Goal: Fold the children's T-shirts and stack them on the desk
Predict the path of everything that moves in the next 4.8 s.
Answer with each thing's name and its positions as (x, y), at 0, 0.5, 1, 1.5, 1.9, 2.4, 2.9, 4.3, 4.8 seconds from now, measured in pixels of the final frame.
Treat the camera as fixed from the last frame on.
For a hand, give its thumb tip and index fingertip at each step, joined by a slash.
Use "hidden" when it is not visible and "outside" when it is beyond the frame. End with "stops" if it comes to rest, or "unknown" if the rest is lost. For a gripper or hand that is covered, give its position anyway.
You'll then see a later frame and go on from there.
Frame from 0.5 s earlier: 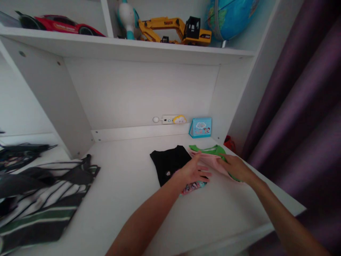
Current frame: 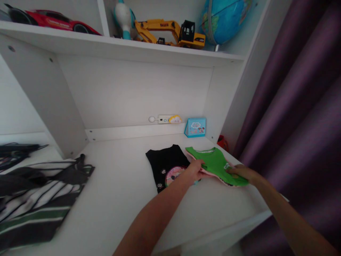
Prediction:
black T-shirt with rainbow print: (169, 166) (169, 166) (169, 166) (165, 193) (183, 168) (190, 166) (201, 163) stops
folded green and pink T-shirts: (216, 165) (175, 155) (169, 169) (170, 164) (189, 150) (193, 150) (197, 150) stops
dark gray CHINA print T-shirt: (19, 183) (19, 183) (19, 183) (19, 183) (19, 183) (19, 183) (10, 186) (144, 180) (144, 178)
white T-shirt with thin black stripes: (37, 196) (37, 196) (37, 196) (37, 196) (37, 196) (37, 196) (37, 196) (50, 169) (16, 188)
left hand: (207, 165)/(209, 159) (167, 164)/(163, 149) (162, 177)/(160, 172) (159, 177)/(159, 174) (171, 166)/(167, 158) (112, 184)/(113, 173) (30, 185)/(21, 174) (24, 166)/(27, 161) (125, 180)/(129, 174)
right hand: (226, 170)/(228, 174) (190, 154)/(188, 148) (188, 162)/(187, 160) (171, 185)/(172, 165) (190, 169)/(187, 157) unknown

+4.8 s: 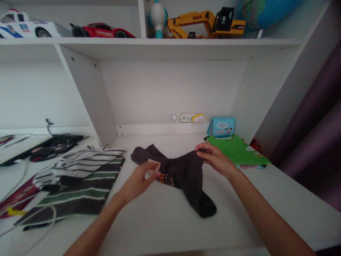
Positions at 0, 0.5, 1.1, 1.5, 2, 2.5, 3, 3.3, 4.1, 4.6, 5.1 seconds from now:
dark gray CHINA print T-shirt: (178, 173) (179, 150) (169, 192) (167, 188) (170, 193) (150, 135) (181, 179) (180, 181) (178, 181) stops
left hand: (157, 172)/(158, 167) (183, 150)/(181, 149) (148, 224)/(160, 226) (137, 186)/(146, 184) (214, 255)/(220, 251) (190, 204)/(199, 204) (190, 199)/(198, 182) (164, 190)/(165, 174) (159, 159)/(154, 151) (158, 159)/(154, 151) unknown
right hand: (197, 154)/(196, 150) (194, 136)/(186, 124) (189, 215)/(180, 193) (187, 182)/(184, 175) (145, 180)/(145, 163) (168, 107)/(165, 103) (204, 150)/(202, 149) (207, 166)/(210, 162) (194, 152)/(191, 150) (182, 139)/(179, 140) (183, 138)/(180, 138)

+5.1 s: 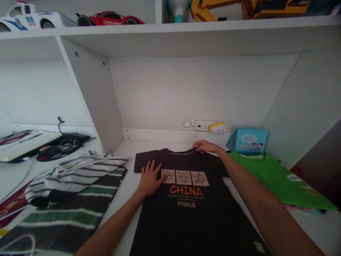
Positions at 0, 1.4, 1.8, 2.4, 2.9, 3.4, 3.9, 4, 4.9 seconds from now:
dark gray CHINA print T-shirt: (188, 204) (187, 205) (188, 208) (189, 160) (166, 177) (199, 181) (192, 218) (192, 218) (190, 216)
right hand: (198, 151)/(194, 150) (180, 164)/(178, 157) (148, 245)/(133, 246) (205, 98)/(202, 101) (237, 104)/(242, 103) (278, 195)/(276, 188) (240, 184)/(233, 182) (230, 174)/(227, 173) (218, 171)/(214, 158)

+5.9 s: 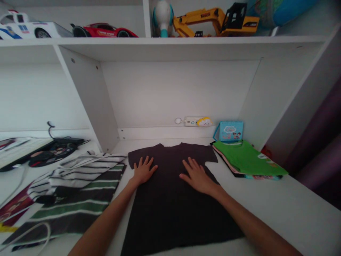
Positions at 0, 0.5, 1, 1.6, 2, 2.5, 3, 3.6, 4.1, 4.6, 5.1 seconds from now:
dark gray CHINA print T-shirt: (175, 193) (175, 193) (177, 192) (192, 192) (193, 191) (188, 192) (181, 190) (180, 187) (180, 188) (184, 191) (186, 196)
left hand: (158, 167)/(154, 159) (139, 153)/(136, 151) (137, 147)/(135, 148) (173, 139)/(172, 137) (172, 149)/(172, 147) (165, 157)/(162, 151) (153, 146)/(153, 145) (151, 146)/(151, 145) (164, 151)/(164, 148) (169, 157)/(166, 149) unknown
right hand: (181, 176)/(184, 163) outside/(133, 230) outside/(122, 255) (180, 237)/(174, 232) (173, 237)/(171, 214) (168, 237)/(159, 219) (176, 150)/(178, 149) (176, 147)/(177, 146) (162, 162)/(164, 154) (188, 239)/(183, 204) (209, 159)/(213, 158)

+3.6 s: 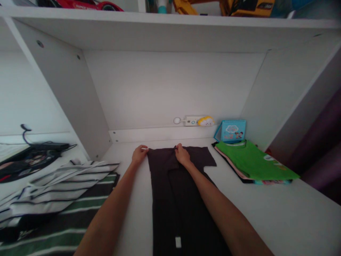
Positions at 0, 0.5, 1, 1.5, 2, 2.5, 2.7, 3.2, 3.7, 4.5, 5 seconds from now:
dark gray CHINA print T-shirt: (184, 199) (185, 201) (191, 207) (190, 207) (190, 209) (185, 213) (184, 215) (180, 217) (178, 212) stops
left hand: (148, 149)/(148, 149) (163, 156)/(163, 152) (169, 162)/(165, 153) unknown
right hand: (177, 150)/(177, 148) (162, 169)/(163, 159) outside/(191, 225) (214, 163)/(218, 162) (198, 151)/(198, 149) (205, 202)/(205, 185) (239, 242)/(237, 232) outside/(205, 253) outside/(192, 231) outside/(194, 238) outside

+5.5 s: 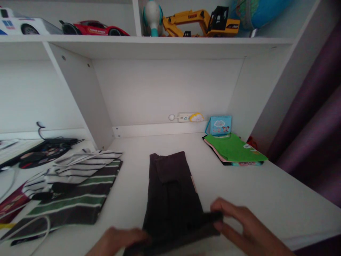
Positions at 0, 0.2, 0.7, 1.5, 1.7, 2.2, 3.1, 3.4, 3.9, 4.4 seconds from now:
dark gray CHINA print T-shirt: (172, 198) (171, 177) (172, 173) (174, 173) (175, 177) (178, 174) (180, 173) (188, 170) (232, 140) (228, 147)
left hand: (137, 248)/(149, 228) (153, 159)/(153, 159) (154, 155)/(153, 154) (148, 161)/(155, 158) (163, 176)/(169, 167) (157, 168)/(162, 164) (170, 176)/(170, 179) (183, 171)/(177, 168) (223, 140)/(216, 134) unknown
right hand: (212, 220)/(209, 221) (185, 154)/(186, 157) (182, 154)/(184, 153) (185, 194)/(179, 189) (192, 168)/(183, 164) (187, 185)/(182, 177) (194, 169)/(195, 166) (204, 162)/(202, 158) (250, 140)/(250, 137) (235, 142)/(237, 135)

